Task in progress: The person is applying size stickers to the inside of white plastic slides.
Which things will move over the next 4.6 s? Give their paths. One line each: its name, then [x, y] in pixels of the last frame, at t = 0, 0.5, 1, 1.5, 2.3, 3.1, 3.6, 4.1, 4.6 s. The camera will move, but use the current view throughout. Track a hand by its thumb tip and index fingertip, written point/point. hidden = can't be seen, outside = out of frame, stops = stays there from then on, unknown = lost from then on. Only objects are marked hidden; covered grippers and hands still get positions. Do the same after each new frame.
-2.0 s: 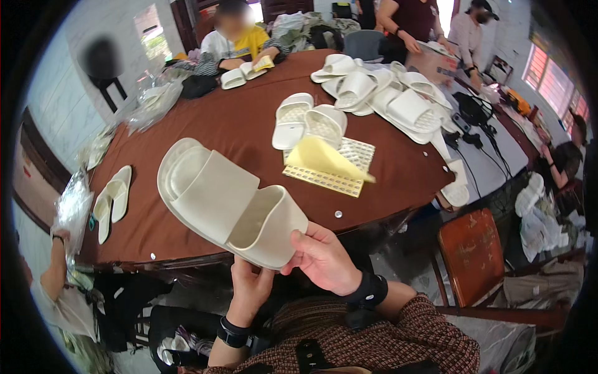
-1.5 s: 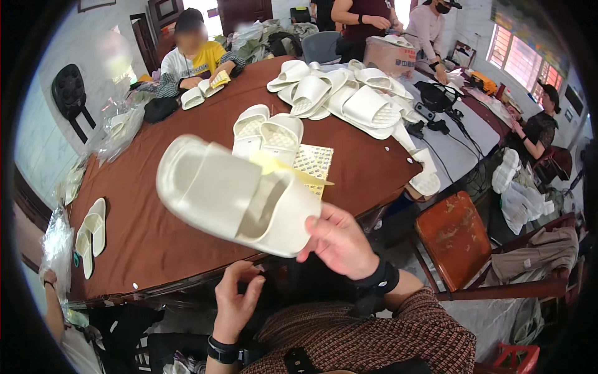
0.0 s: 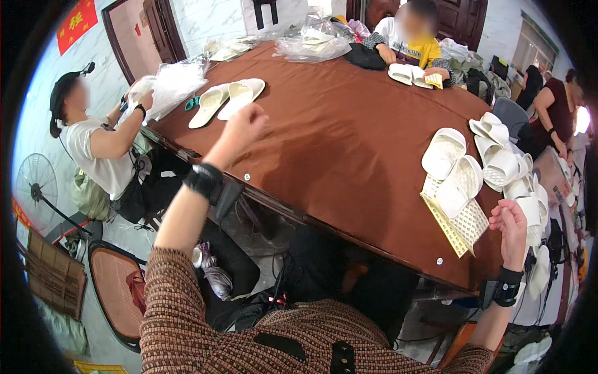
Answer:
white plastic slide, size 40: [209, 104] [217, 91] [219, 93] [297, 110] [340, 144] [334, 155] stops
white plastic slide, size 40: [240, 96] [243, 97] [240, 102] [320, 143] [372, 188] stops
left hand: [265, 118]/[261, 116] [231, 103]/[229, 101] [234, 106]/[233, 101] [306, 146]/[310, 124] [346, 176]/[356, 144] [347, 220]/[354, 196] [335, 208]/[338, 190] stops
right hand: [504, 207]/[499, 203] [494, 218]/[489, 217] [489, 223]/[485, 223] [481, 227]/[478, 226] [477, 223]/[474, 221] [453, 229]/[451, 219] [429, 229]/[431, 219] stops

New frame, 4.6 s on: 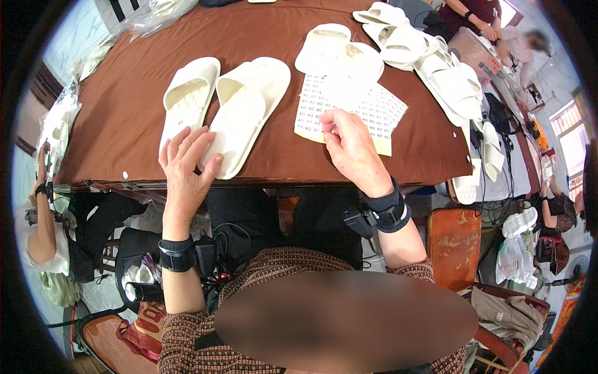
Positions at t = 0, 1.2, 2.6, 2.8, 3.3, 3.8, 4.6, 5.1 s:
small round size 40 sticker: hidden hidden hidden hidden hidden hidden [248, 146] [221, 141]
right hand: [329, 134]/[327, 122] [330, 134]/[330, 123] [331, 134]/[329, 122] [331, 134]/[328, 122] [331, 133]/[328, 122] [331, 135]/[327, 122] [282, 143]/[271, 122] [251, 134]/[242, 118]

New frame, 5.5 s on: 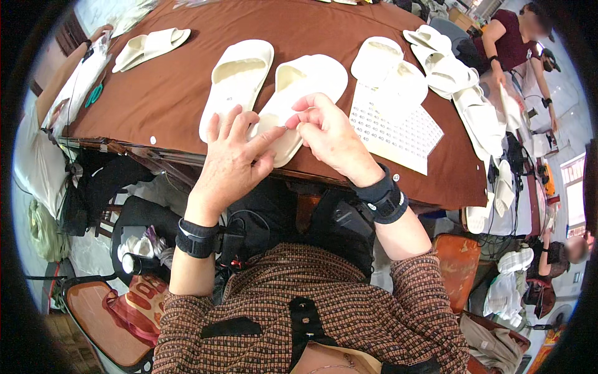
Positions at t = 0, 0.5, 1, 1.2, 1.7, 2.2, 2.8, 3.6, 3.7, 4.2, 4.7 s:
white plastic slide, size 40: [236, 84] [236, 84] [236, 84] [236, 84] [236, 84] [236, 84] [237, 99] [227, 121] [226, 119] [223, 118] [242, 71]
white plastic slide, size 40: [299, 98] [299, 98] [299, 98] [299, 98] [299, 98] [299, 98] [288, 121] [358, 133] [359, 131] [347, 136] [335, 130]
small round size 40 sticker: [286, 127] [286, 130] [290, 132] [292, 133] [292, 133] [292, 133] [281, 145] [320, 170] [319, 166] [299, 150] [290, 119]
left hand: [264, 153]/[278, 131] [264, 154]/[278, 132] [263, 154]/[276, 133] [259, 153]/[271, 131] [276, 150]/[282, 130] [274, 166]/[277, 145] [208, 139]/[206, 144] [224, 180]/[230, 175] [224, 180]/[232, 174] [246, 185]/[248, 173] [285, 169]/[282, 154]
right hand: [303, 128]/[294, 108] [304, 132]/[294, 118] [298, 143]/[293, 127] [316, 126]/[308, 115] [322, 130]/[314, 110] [372, 82]/[360, 62] [308, 89]/[316, 70] [399, 127]/[398, 130] [403, 126]/[400, 131] [393, 140]/[392, 152] [387, 163]/[384, 169]

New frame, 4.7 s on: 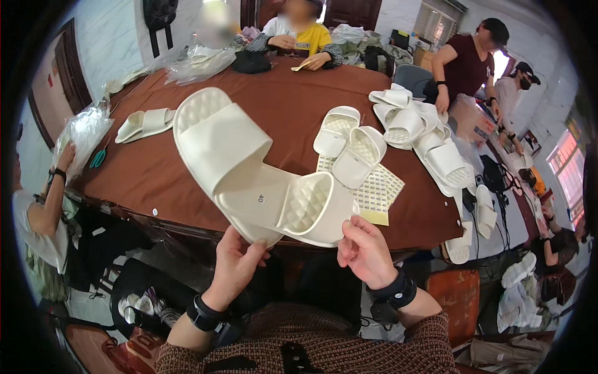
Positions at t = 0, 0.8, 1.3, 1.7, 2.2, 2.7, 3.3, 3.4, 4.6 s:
white plastic slide, size 40: [222, 159] [261, 161] [375, 134] [440, 165] [431, 163] stops
white plastic slide, size 40: [294, 204] [314, 207] [401, 178] [447, 184] [443, 180] stops
left hand: [262, 238]/[259, 226] [282, 254]/[278, 239] [294, 250]/[293, 241] [255, 232]/[253, 226] [235, 234]/[232, 226] [218, 230]/[214, 221] [135, 272]/[122, 205] [140, 271]/[128, 211] [229, 176]/[208, 183]
right hand: [345, 223]/[344, 228] [337, 229]/[323, 224] [417, 197]/[411, 199] [457, 197]/[454, 191] [448, 205]/[454, 190] [436, 180]/[438, 171] [425, 172]/[423, 146] [417, 181]/[414, 154] [383, 254]/[362, 215]

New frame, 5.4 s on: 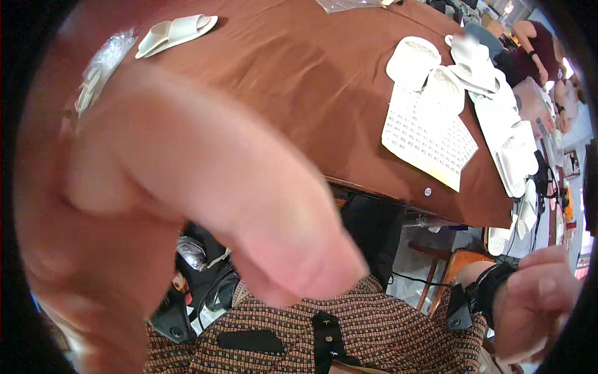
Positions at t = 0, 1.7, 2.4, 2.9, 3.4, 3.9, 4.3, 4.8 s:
white plastic slide, size 45: [187, 29] [187, 29] [187, 29] [192, 28] [191, 38] [314, 83] [329, 146] [301, 114]
white plastic slide, size 42: [157, 39] [157, 39] [157, 39] [153, 44] [154, 49] [295, 49] [331, 88] [353, 81]
right hand: [533, 326]/[540, 289] [480, 192]/[485, 169] [437, 121]/[422, 98] [387, 136]/[366, 129] [374, 150]/[358, 132] [377, 116]/[382, 78] [389, 91]/[404, 58] [404, 75]/[390, 78]

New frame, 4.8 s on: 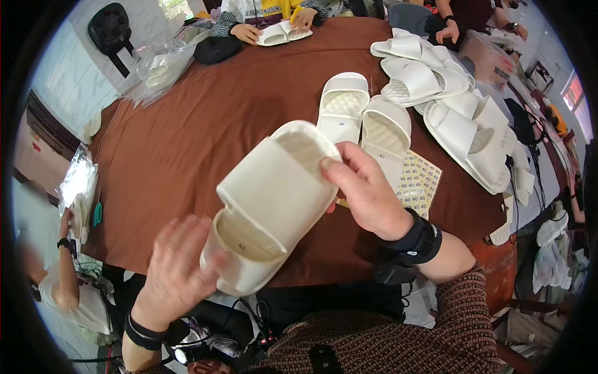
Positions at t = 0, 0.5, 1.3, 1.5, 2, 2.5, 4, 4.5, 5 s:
white plastic slide, size 45: [241, 260] [228, 233] [189, 220] [203, 218] [235, 218] stops
white plastic slide, size 42: [278, 190] [291, 172] [354, 191] [361, 175] [307, 205] stops
left hand: [213, 272]/[221, 245] [180, 244]/[193, 226] [116, 191]/[127, 179] [133, 162]/[146, 153] [196, 179]/[189, 151] [305, 289]/[300, 260] [319, 293]/[316, 258] stops
right hand: [323, 163]/[314, 165] [344, 145]/[333, 133] [436, 115]/[420, 99] [420, 87]/[405, 75] [310, 129]/[304, 111] [333, 220]/[325, 210] [320, 226]/[300, 208] [319, 228]/[305, 210] [320, 227]/[306, 212]

